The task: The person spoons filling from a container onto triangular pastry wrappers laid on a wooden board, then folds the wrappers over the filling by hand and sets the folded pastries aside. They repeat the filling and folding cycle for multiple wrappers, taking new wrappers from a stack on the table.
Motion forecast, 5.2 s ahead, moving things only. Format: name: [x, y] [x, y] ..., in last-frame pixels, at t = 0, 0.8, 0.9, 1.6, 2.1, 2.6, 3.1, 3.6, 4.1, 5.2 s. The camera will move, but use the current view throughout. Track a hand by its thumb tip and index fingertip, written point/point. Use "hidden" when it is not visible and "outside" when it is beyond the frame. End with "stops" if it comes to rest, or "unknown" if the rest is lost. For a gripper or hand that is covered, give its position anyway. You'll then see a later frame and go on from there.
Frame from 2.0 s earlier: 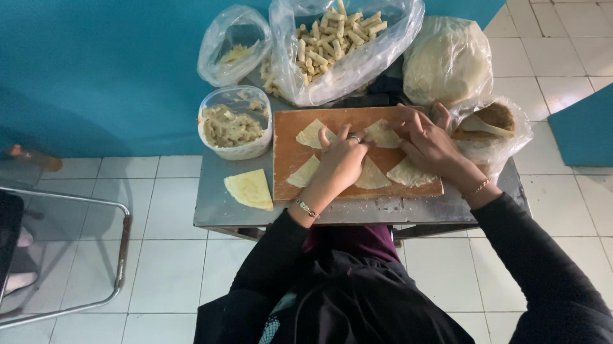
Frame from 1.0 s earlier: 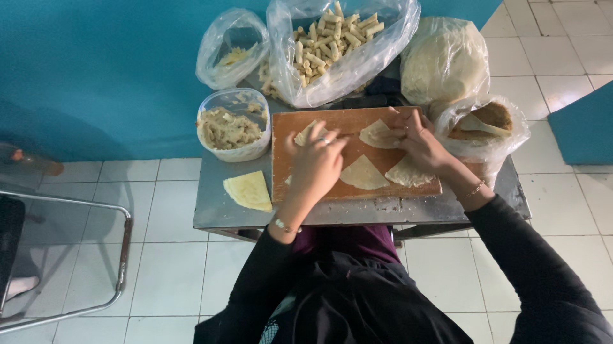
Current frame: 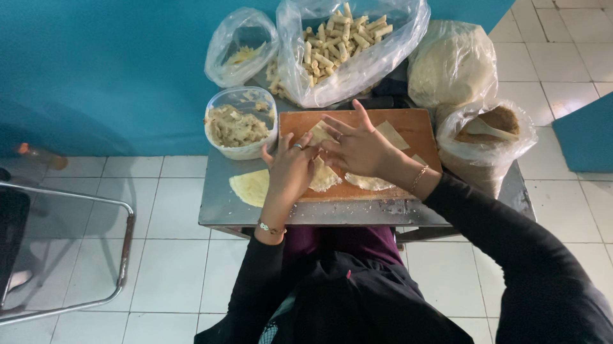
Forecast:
left hand: [312, 160]/[319, 149] [313, 159]/[320, 151] [311, 160]/[322, 150] [313, 159]/[322, 152] [311, 159]/[322, 152] [295, 169]/[303, 155] [276, 182]/[282, 165] [274, 183]/[280, 167] [271, 183]/[277, 166] [241, 182]/[233, 153]
right hand: [325, 159]/[327, 143] [334, 153]/[324, 135] [341, 146]/[331, 132] [339, 143]/[336, 127] [341, 143]/[336, 127] [336, 141]/[331, 122] [325, 182]/[328, 159] [324, 159]/[327, 135] [329, 148]/[324, 129] [282, 174]/[289, 158]

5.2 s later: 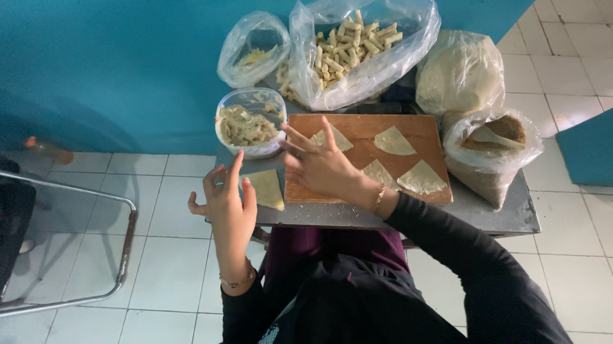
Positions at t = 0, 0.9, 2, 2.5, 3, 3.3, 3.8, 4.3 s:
white plastic spoon: [495, 139] [495, 139] [523, 141] [401, 150] [348, 168] [346, 169] [345, 168] [364, 166]
left hand: [246, 181]/[240, 153] [286, 181]/[294, 174] [289, 183]/[297, 175] [293, 190]/[306, 178] [303, 194]/[318, 182] [303, 193]/[321, 180] [305, 195]/[314, 186] [304, 193]/[320, 181]
right hand: [287, 176]/[294, 160] [523, 158]/[531, 167] [559, 143]/[552, 143] [435, 144]/[431, 138] [370, 164]/[371, 166] [365, 168]/[368, 167] [364, 167]/[368, 166] [389, 166]/[389, 161]

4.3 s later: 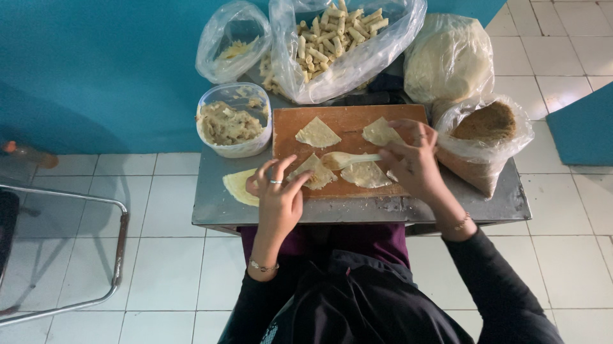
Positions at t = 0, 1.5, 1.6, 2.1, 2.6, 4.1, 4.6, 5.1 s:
white plastic spoon: [354, 159] [392, 170] [394, 169] [420, 167] [432, 170] [446, 166] [507, 125] [482, 120]
left hand: [296, 188]/[311, 175] [348, 186]/[362, 171] [347, 187]/[363, 172] [358, 181]/[358, 174] stops
right hand: [380, 157]/[380, 152] [418, 168]/[423, 165] [420, 167]/[424, 165] [456, 173]/[456, 167] [463, 179]/[465, 179] [477, 177]/[481, 178] [538, 140]/[536, 147] [490, 119]/[495, 123]

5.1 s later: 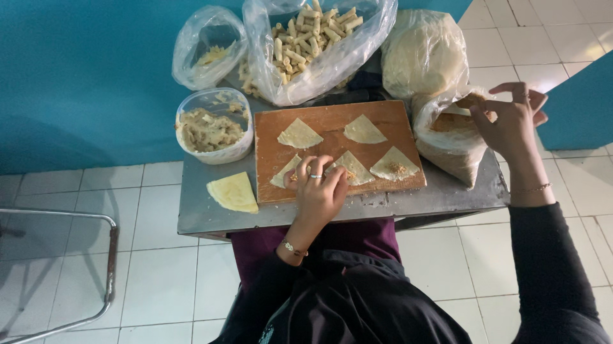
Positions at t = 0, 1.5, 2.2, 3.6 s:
white plastic spoon: [464, 112] [329, 124] [325, 125] [391, 123]
left hand: [344, 175]/[342, 172] [283, 153]/[291, 138] [291, 155]/[301, 133] [286, 156]/[308, 144]
right hand: [471, 110]/[476, 114] [352, 121]/[354, 119] [346, 123]/[351, 121] [419, 125]/[423, 122]

